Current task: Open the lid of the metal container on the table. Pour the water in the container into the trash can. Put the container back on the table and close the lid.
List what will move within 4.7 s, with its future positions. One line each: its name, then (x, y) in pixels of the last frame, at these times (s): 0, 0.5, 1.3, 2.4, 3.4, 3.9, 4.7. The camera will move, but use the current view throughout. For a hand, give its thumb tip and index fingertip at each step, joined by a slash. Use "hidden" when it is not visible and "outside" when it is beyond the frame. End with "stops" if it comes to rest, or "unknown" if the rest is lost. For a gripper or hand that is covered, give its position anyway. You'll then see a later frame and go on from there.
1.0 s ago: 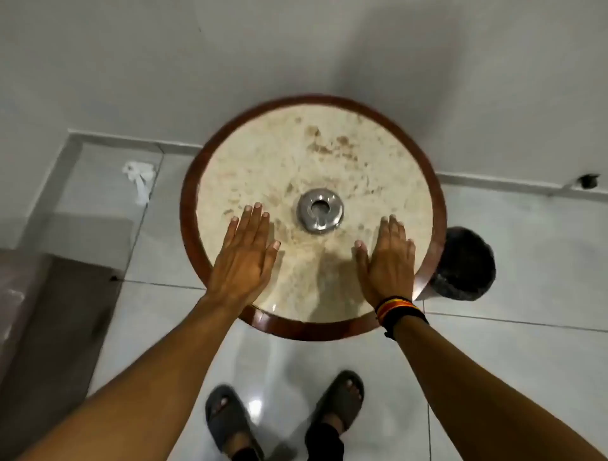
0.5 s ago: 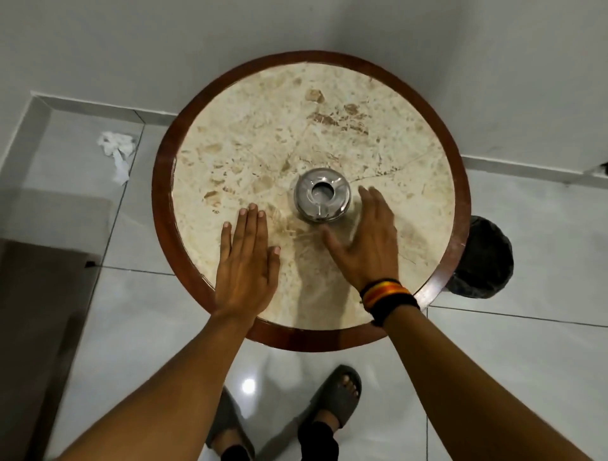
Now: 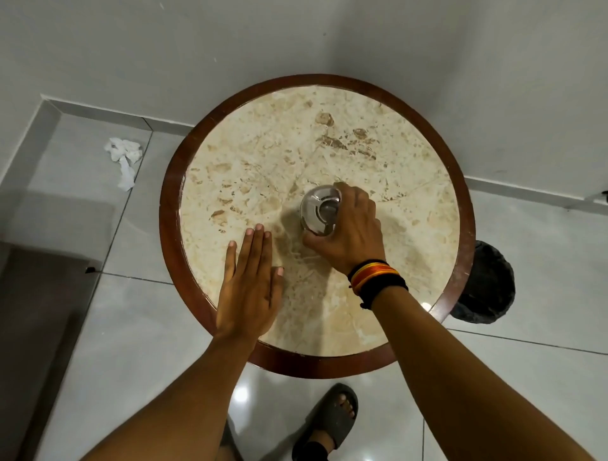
round metal lid with center hole: (326, 209) (377, 180) (379, 182) (379, 182) (379, 182) (379, 182) (380, 191)
round metal container bowl: (323, 214) (323, 214) (362, 217) (479, 285) (383, 221) (317, 221) (317, 221)
left hand: (275, 268)/(262, 233) (276, 267)/(263, 233) (276, 268)/(265, 234) (339, 268)/(351, 237) (300, 240)/(288, 208) (281, 252)/(273, 220) (281, 253)/(274, 219)
right hand: (303, 231)/(335, 187) (359, 193)/(392, 167) (369, 255)/(366, 246) (476, 300)/(479, 295) (400, 254)/(396, 250) (354, 231)/(359, 214) (355, 192)/(398, 169)

